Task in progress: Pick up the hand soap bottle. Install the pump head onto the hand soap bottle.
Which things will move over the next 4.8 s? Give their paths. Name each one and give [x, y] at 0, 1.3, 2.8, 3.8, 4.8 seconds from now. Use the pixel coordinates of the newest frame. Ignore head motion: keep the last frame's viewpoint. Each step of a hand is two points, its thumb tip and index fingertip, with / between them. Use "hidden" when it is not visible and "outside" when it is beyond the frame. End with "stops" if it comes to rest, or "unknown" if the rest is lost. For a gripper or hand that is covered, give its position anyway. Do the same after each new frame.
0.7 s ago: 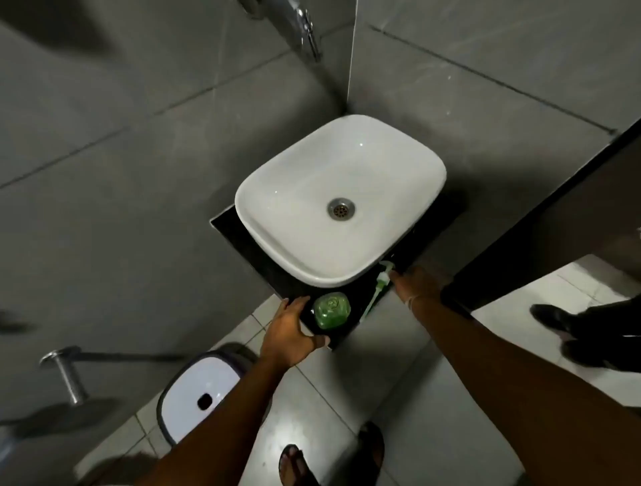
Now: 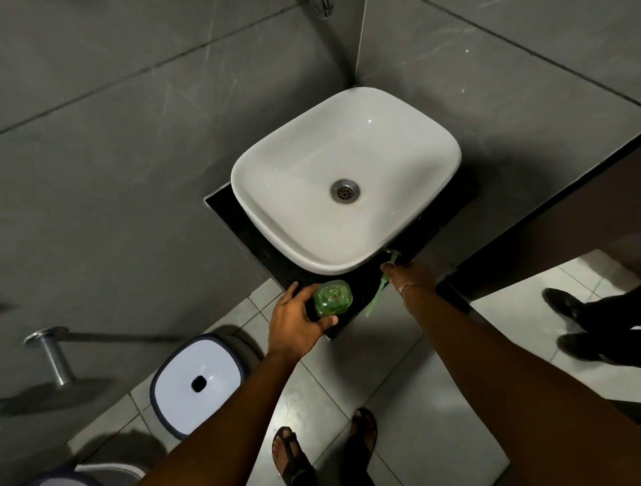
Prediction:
white and green pump head with tube: [388, 271] [330, 293] [337, 289] [335, 293] [332, 287]
right hand: [382, 263]/[389, 277] [333, 304]/[338, 281] [327, 307]/[334, 284] [337, 303]/[330, 279] [330, 304]/[331, 285]

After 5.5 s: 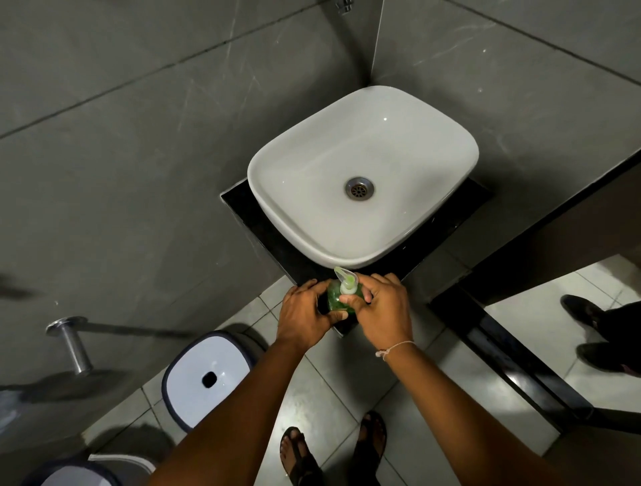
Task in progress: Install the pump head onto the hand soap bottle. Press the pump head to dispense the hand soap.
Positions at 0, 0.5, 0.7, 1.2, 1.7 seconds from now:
right hand: [341, 297]/[345, 283] [373, 272]/[340, 257] [357, 265]/[336, 278] [345, 288]/[366, 273] [336, 275]/[368, 274]

